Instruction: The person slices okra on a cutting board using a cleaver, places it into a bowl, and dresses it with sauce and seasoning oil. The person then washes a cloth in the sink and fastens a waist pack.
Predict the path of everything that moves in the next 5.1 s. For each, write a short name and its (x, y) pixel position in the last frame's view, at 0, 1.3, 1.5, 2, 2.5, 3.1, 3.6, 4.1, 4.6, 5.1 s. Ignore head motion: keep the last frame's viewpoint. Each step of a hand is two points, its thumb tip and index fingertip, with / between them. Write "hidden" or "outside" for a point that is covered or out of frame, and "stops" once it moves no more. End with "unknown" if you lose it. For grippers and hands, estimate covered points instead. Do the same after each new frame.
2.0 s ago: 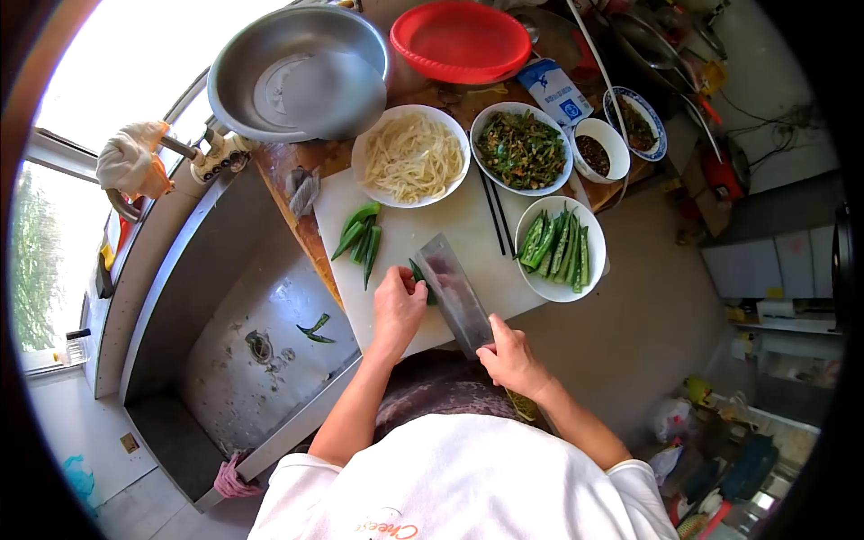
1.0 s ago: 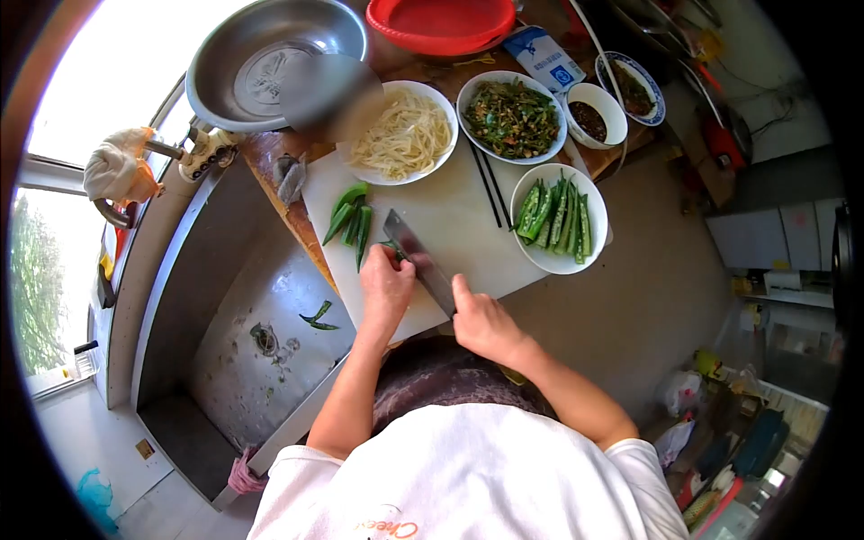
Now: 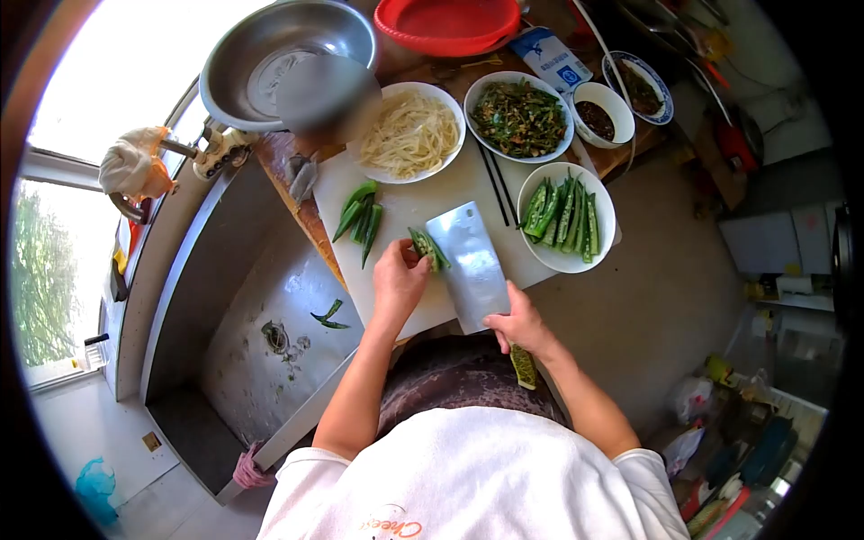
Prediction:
steel cleaver with yellowish handle: (473, 275) (525, 270) (482, 278) (468, 277) (467, 277) (456, 269) (463, 273) (468, 286) (604, 286) (562, 264)
green okra pod: hidden hidden (351, 215) (433, 259) (433, 259) (428, 257) (426, 262) (434, 253) (587, 216) hidden
left hand: (427, 259)/(410, 245) (348, 219)/(338, 211) (350, 231)/(340, 222) (432, 262)/(417, 253) (426, 253)/(415, 239) (426, 254)/(416, 245) (412, 261)/(400, 251) (439, 264)/(420, 247) (579, 232)/(579, 203) (366, 194)/(358, 191)
right hand: (485, 320)/(485, 290) (539, 327)/(540, 304) (498, 327)/(499, 301) (480, 321)/(489, 300) (481, 328)/(496, 288) (479, 311)/(482, 284) (480, 315)/(487, 299) (480, 330)/(479, 302) (594, 334)/(604, 310) (564, 322)/(569, 300)

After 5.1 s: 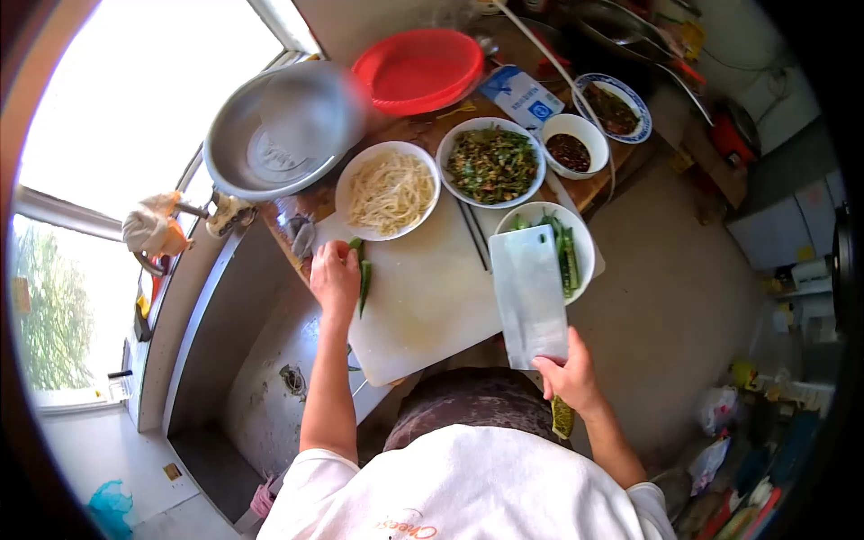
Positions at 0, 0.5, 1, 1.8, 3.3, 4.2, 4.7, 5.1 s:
steel cleaver with yellowish handle: (531, 304) (462, 319) (446, 315) (430, 304) (420, 308) (490, 317) (600, 299) (539, 302)
curved green okra pod: (356, 248) (348, 261) (418, 306) (412, 303) (393, 308) (465, 287) (557, 247) hidden
left hand: (353, 252)/(346, 250) (342, 274)/(336, 270) (407, 304)/(399, 302) (404, 303)/(395, 299) (384, 312)/(378, 300) (468, 309)/(446, 284) (558, 270)/(547, 237) (348, 253)/(346, 251)
right hand: (535, 359)/(541, 336) (472, 362)/(478, 341) (457, 358)/(468, 341) (440, 345)/(450, 328) (443, 344)/(445, 321) (494, 360)/(496, 334) (585, 338)/(597, 315) (536, 351)/(543, 329)

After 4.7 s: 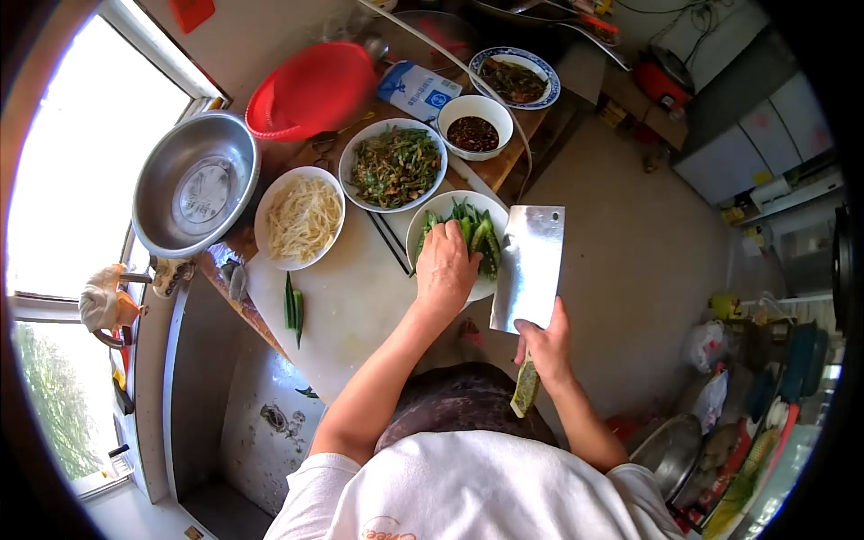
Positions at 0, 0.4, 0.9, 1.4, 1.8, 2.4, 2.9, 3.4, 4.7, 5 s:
steel cleaver with yellowish handle: (528, 278) (457, 297) (367, 334) (337, 344) (332, 345) (321, 344) (337, 341) (376, 320) (337, 332) (356, 337)
green okra pod: (298, 315) (298, 315) (298, 315) (309, 344) (308, 342) (308, 312) (322, 317) (336, 322) stops
slender green okra pod: (289, 302) (289, 302) (310, 320) (309, 329) (307, 328) (307, 330) (306, 338) (313, 308) (323, 324) (315, 321)
left hand: (476, 258)/(455, 228) (274, 289)/(271, 287) (316, 337)/(301, 332) (315, 343)/(307, 341) (316, 342)/(307, 340) (315, 340)/(306, 340) (305, 349)/(299, 346) (316, 313)/(305, 306) (328, 331)/(316, 326) (319, 329)/(307, 321)
right hand: (519, 321)/(528, 295) (465, 348)/(468, 324) (387, 374)/(393, 354) (362, 380)/(363, 360) (360, 382)/(357, 358) (350, 372)/(345, 350) (360, 370)/(362, 345) (392, 360)/(400, 331) (360, 361)/(356, 332) (384, 372)/(383, 346)

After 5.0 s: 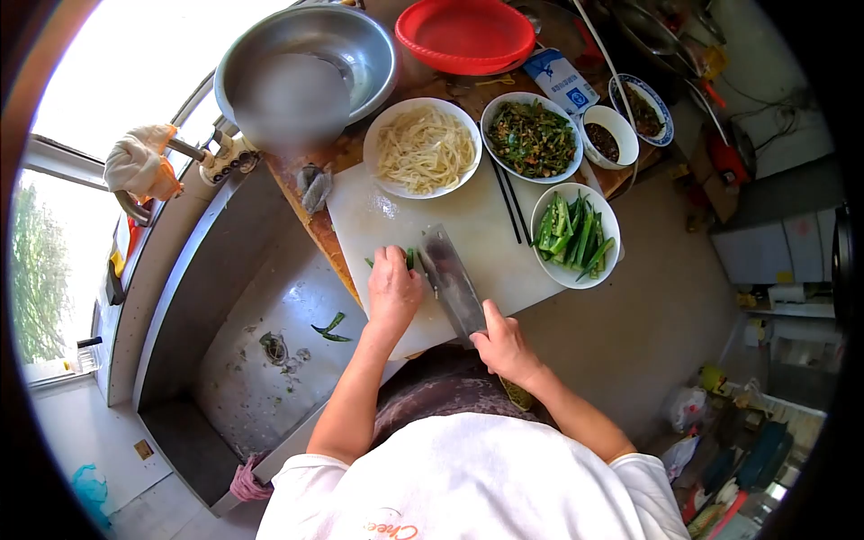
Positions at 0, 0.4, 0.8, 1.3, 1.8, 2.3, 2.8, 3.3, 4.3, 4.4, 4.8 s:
steel cleaver with yellowish handle: (456, 289) (494, 276) (457, 295) (583, 287) (635, 276) (452, 283) (258, 298) (242, 291) (273, 267) (257, 259) (271, 275)
green okra pod: (435, 267) (435, 267) (435, 264) (594, 231) hidden hidden hidden hidden hidden hidden hidden
slender green okra pod: (409, 259) (399, 275) (418, 263) (579, 228) hidden hidden hidden hidden hidden hidden hidden
metal faucet lever: hidden hidden hidden hidden hidden hidden (223, 144) (228, 112) (229, 121) stops
left hand: (412, 269)/(402, 257) (404, 292)/(380, 274) (431, 281)/(406, 257) (587, 255)/(576, 217) (580, 254)/(589, 233) (472, 308)/(473, 303) (232, 317)/(230, 308) (210, 303)/(219, 298) (233, 285)/(239, 276) (277, 277)/(276, 256) (227, 268)/(228, 267)
right hand: (476, 333)/(483, 305) (505, 316)/(505, 287) (468, 335)/(464, 304) (588, 333)/(592, 304) (651, 317)/(651, 294) (519, 320)/(510, 305) (223, 169)/(223, 152) (223, 126)/(223, 124) (273, 310)/(272, 296) (270, 312)/(269, 300) (287, 331)/(283, 316)

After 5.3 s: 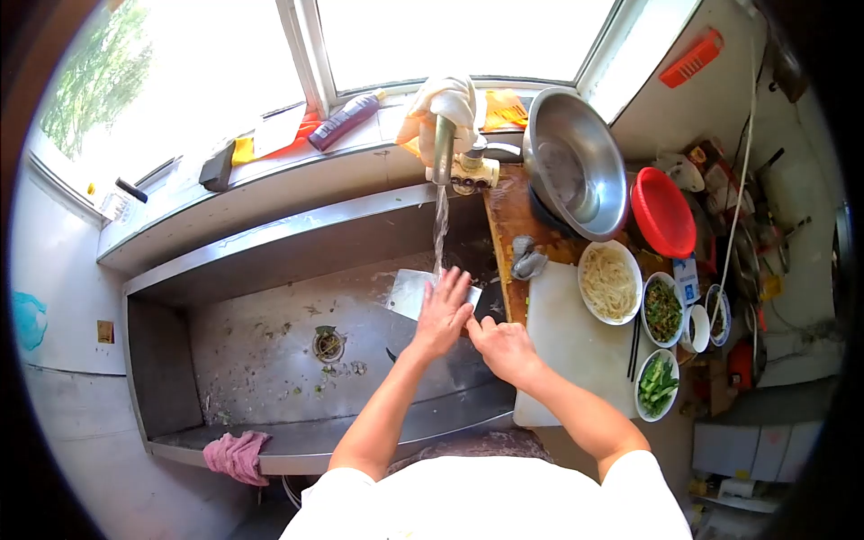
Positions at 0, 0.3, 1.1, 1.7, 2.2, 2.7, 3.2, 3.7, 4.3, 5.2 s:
steel cleaver with yellowish handle: (427, 297) (509, 303) (551, 319) stops
pair of black chopsticks: (635, 347) (635, 347) (635, 347) (635, 347) (635, 347) (635, 347) (638, 338) (620, 366) (708, 379) (736, 348)
left hand: (469, 307)/(464, 277) (415, 265)/(415, 267) (447, 274)/(451, 275) (430, 285)/(438, 289) (403, 327)/(400, 327) (475, 366)/(469, 367) (638, 348)/(632, 339) (623, 373)/(618, 374) (638, 376)/(632, 377) (701, 354)/(692, 332)
right hand: (490, 340)/(472, 317) (549, 356)/(544, 329) (496, 165)/(498, 138) (490, 290)/(479, 271) (592, 407)/(587, 393) (701, 374)/(701, 370) (663, 404)/(663, 403) (660, 418)/(662, 409) (706, 405)/(709, 409) (740, 353)/(740, 350)

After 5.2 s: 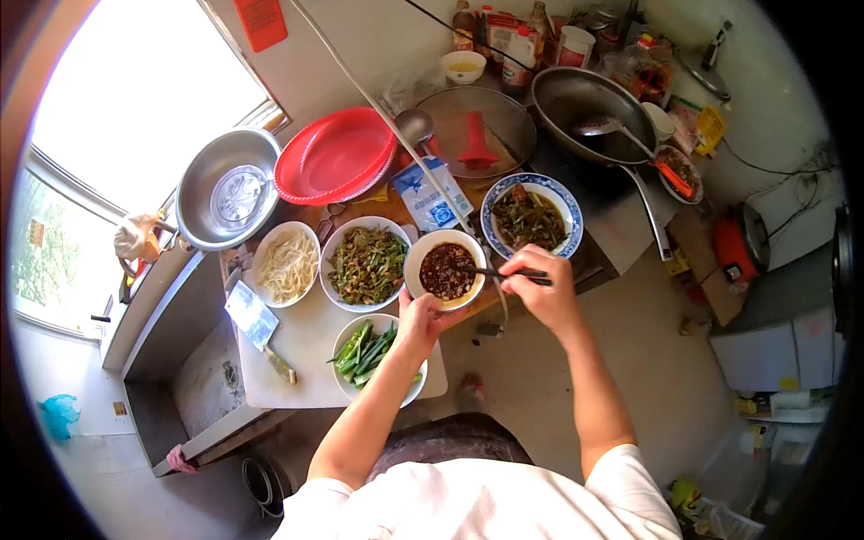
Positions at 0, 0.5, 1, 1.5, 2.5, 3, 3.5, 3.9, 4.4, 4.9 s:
pair of black chopsticks: (502, 274) (401, 352) (277, 403) (265, 420) (319, 410) (343, 400) (381, 394) (392, 384) (398, 374) (420, 385)
small white bowl of chili sauce: (445, 270) (354, 337) (259, 374) (240, 394) (287, 414) (307, 405) (320, 392) (323, 388) (319, 375) (316, 369)
left hand: (439, 304)/(424, 273) (326, 364)/(349, 329) (246, 396)/(248, 363) (230, 413)/(231, 384) (274, 438)/(271, 404) (291, 429)/(284, 395) (302, 415)/(294, 383) (307, 409)/(295, 377) (306, 395)/(283, 363) (302, 388)/(280, 356)
right hand: (511, 282)/(507, 274) (416, 358)/(403, 354) (274, 408)/(266, 400) (259, 425)/(252, 423) (328, 422)/(319, 418) (351, 408)/(342, 405) (386, 396)/(381, 393) (391, 393)/(383, 390) (407, 379)/(401, 375) (434, 387)/(428, 385)

